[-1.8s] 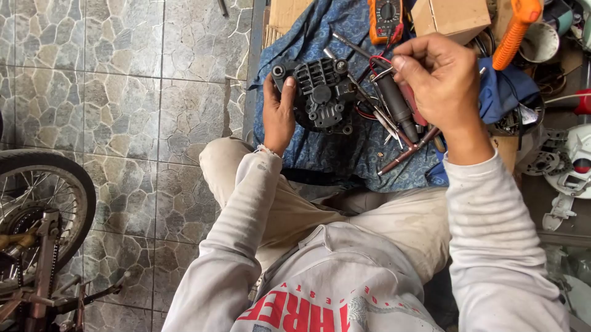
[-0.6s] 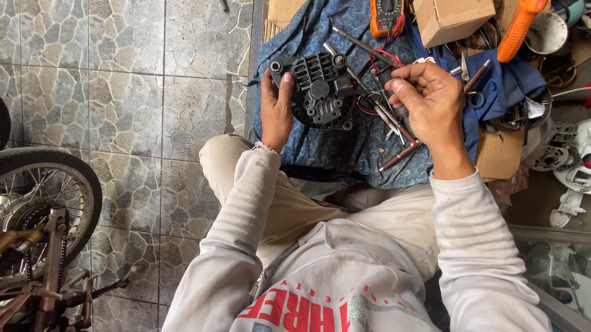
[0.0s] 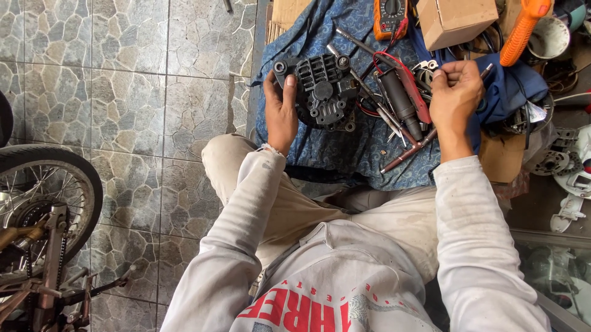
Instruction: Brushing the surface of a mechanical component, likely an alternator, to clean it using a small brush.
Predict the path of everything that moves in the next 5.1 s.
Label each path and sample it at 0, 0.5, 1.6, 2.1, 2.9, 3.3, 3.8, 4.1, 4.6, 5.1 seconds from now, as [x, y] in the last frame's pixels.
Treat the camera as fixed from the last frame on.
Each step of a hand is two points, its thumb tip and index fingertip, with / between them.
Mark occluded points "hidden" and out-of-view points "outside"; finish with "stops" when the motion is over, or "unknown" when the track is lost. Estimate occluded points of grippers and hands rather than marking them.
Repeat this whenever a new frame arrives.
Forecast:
black alternator: [320, 90] [321, 92] [325, 110] [321, 120] [307, 131] [314, 123] [315, 121] [324, 118] [328, 118] [329, 116]
left hand: [290, 82]/[281, 68] [300, 76]/[287, 72] [290, 88]/[317, 90] [295, 99]/[284, 104] [278, 126]/[274, 113] [294, 109]/[292, 102] [282, 91]/[287, 91] [297, 88]/[300, 85] stops
right hand: [441, 74]/[446, 71] [364, 72]/[357, 72] [348, 103]/[359, 90] [333, 116]/[348, 98] [344, 139]/[352, 106] [341, 128]/[347, 105] [330, 154]/[351, 114] [345, 151]/[351, 143] [342, 162]/[377, 112] [366, 112]/[347, 140]

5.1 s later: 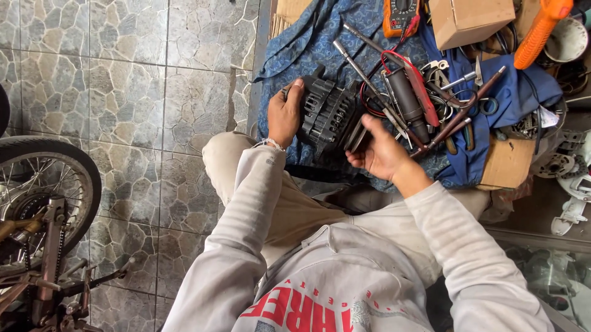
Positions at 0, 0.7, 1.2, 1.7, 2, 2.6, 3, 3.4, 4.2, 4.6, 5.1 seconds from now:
black alternator: [331, 116] [332, 120] [333, 122] [333, 119] [329, 119] [334, 121] [333, 121] [332, 118] [323, 123] [318, 67] [327, 89]
left hand: [300, 84]/[304, 84] [303, 87]/[306, 84] [302, 88]/[304, 86] [304, 88]/[305, 84] [301, 88]/[303, 85] [305, 90]/[307, 85] [303, 87]/[306, 84] [305, 92]/[306, 89] [319, 132]/[303, 133] [332, 107]/[284, 63] [347, 124]/[289, 89]
right hand: [369, 113]/[348, 140] [345, 158]/[367, 127] [391, 125]/[377, 138] [373, 116]/[352, 137] [343, 162]/[369, 121] [341, 161]/[370, 121] [390, 115]/[359, 145] [353, 117]/[362, 105] [337, 87]/[361, 86] [359, 34]/[346, 28] [353, 47]/[341, 50]

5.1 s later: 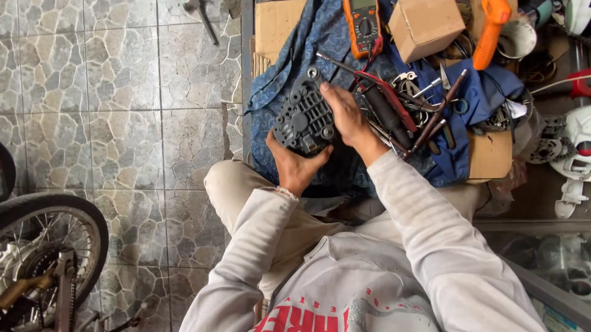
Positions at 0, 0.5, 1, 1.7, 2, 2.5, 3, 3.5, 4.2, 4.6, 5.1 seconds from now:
black alternator: [307, 120] [326, 135] [325, 141] [322, 138] [323, 138] [325, 136] stops
white plastic insulator piece: [404, 78] [404, 78] [400, 94] [403, 95] [396, 79] [376, 72] stops
flat red tool: [396, 104] [396, 104] [396, 104] [396, 104] [396, 104] [386, 113] [399, 91] [401, 83] stops
black cylindrical tool: [384, 113] [384, 113] [384, 113] [384, 113] [384, 113] [384, 113] [384, 113] [372, 115] [376, 90] stops
left hand: [330, 148]/[274, 124] [344, 168]/[289, 135] [294, 132]/[287, 113] [294, 125]/[298, 119] [295, 124]/[300, 120] [301, 123]/[302, 117] stops
right hand: [323, 81]/[315, 85] [351, 104]/[336, 115] [393, 89]/[391, 83] [413, 93]/[416, 87] [403, 86]/[404, 81] [384, 114]/[393, 105] [404, 92]/[415, 86] [368, 126]/[379, 110] [381, 94]/[376, 80] [395, 122]/[397, 117] [369, 143]/[375, 135]

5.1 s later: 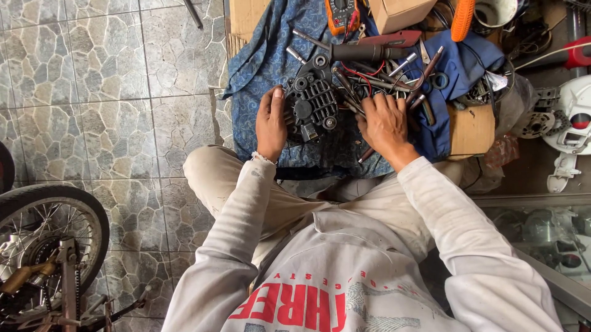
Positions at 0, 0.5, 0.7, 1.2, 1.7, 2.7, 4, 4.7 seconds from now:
black alternator: [310, 106] [315, 108] [317, 108] [311, 107] [313, 120] [311, 111] [309, 106] [310, 107]
small white-handled brush: [352, 108] [357, 117] [360, 117] [394, 137] [340, 110] [340, 128] [344, 154] [349, 148]
left hand: [283, 92]/[285, 87] [286, 92]/[289, 88] [287, 91]/[291, 88] [280, 73]/[291, 80] [284, 99]/[291, 99] [295, 83]/[298, 75] [283, 98]/[275, 88] [285, 98]/[284, 88]
right hand: [359, 116]/[366, 107] [356, 135]/[358, 125] [355, 139]/[358, 129] [394, 129]/[392, 118] [357, 105]/[353, 98] [363, 127]/[357, 120] [361, 152]/[357, 148] [357, 145]/[353, 142]

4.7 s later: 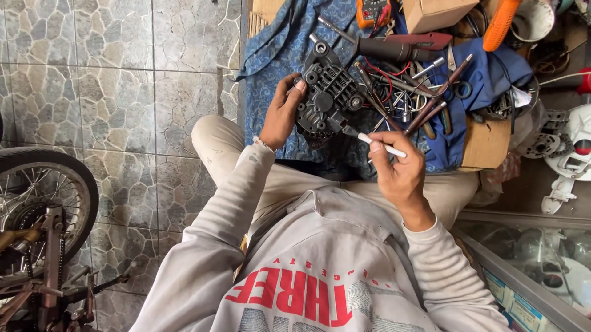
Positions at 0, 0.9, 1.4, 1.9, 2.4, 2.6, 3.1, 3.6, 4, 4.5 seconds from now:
small white-handled brush: [372, 141] [381, 137] [356, 160] [370, 131] [383, 113] [365, 135] [376, 131] [378, 132] [379, 133] [372, 145]
left hand: [302, 85]/[301, 76] [303, 85]/[301, 76] [281, 108]/[286, 116] [291, 95]/[287, 102] [285, 103]/[285, 101] [307, 99]/[295, 88] [306, 99]/[297, 88] [306, 100]/[298, 89] [309, 97]/[300, 88] [292, 120]/[284, 114]
right hand: [372, 141]/[368, 137] [388, 137]/[383, 133] [357, 162]/[355, 158] [365, 133]/[364, 126] [387, 119]/[383, 110] [367, 138]/[363, 132] [374, 134]/[367, 128] [377, 132]/[373, 124] [377, 136]/[375, 127] [371, 146]/[369, 137]

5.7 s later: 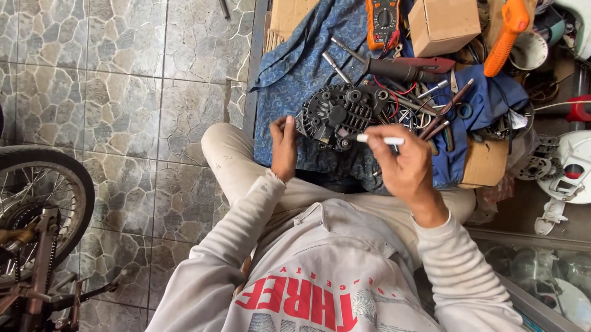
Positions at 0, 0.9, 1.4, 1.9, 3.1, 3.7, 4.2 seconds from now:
small white-handled brush: [370, 138] [370, 115] [378, 101] [378, 125] [377, 87] [369, 94] [372, 83]
left hand: [291, 118]/[288, 119] [293, 121]/[296, 112] [294, 123]/[296, 115] [296, 130]/[297, 122] [302, 141]/[300, 132] [303, 138]/[299, 132] [302, 144]/[299, 134]
right hand: [374, 140]/[367, 133] [368, 112]/[363, 114] [374, 101]/[374, 96] [379, 124]/[376, 124] [367, 83]/[376, 88] [368, 98]/[363, 95] [369, 90]/[365, 83]

